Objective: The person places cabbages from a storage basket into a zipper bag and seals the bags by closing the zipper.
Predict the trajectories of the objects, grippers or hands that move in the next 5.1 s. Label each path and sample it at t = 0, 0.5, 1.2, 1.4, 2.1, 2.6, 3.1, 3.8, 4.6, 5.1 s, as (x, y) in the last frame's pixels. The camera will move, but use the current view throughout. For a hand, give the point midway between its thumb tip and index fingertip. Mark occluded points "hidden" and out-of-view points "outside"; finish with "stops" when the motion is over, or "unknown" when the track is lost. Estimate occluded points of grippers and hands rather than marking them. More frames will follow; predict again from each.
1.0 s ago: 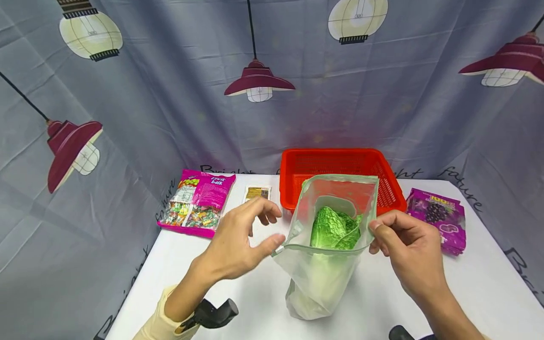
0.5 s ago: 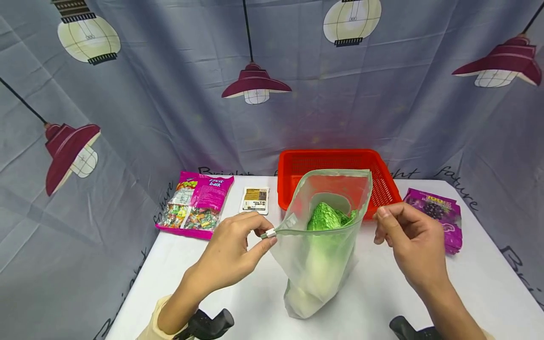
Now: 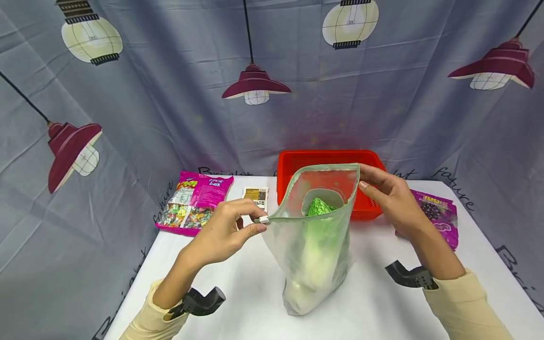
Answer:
left hand: (272, 228) (257, 215) (251, 206) (256, 203) (267, 203) (272, 207) stops
right hand: (364, 176) (379, 188) (407, 208) (406, 206) (333, 198) (276, 209) (275, 211) (287, 211) (296, 213) (303, 214)

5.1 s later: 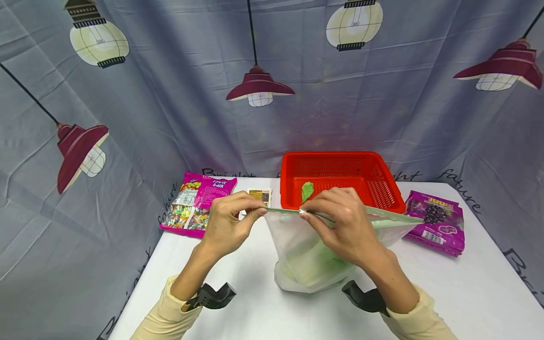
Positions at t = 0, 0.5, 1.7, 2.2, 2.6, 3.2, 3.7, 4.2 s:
left hand: (272, 211) (273, 210) (269, 208) (265, 208) (263, 207) (258, 207) (263, 195) (256, 187)
right hand: (307, 216) (316, 217) (339, 218) (356, 219) (372, 219) (399, 221) (409, 206) (426, 194)

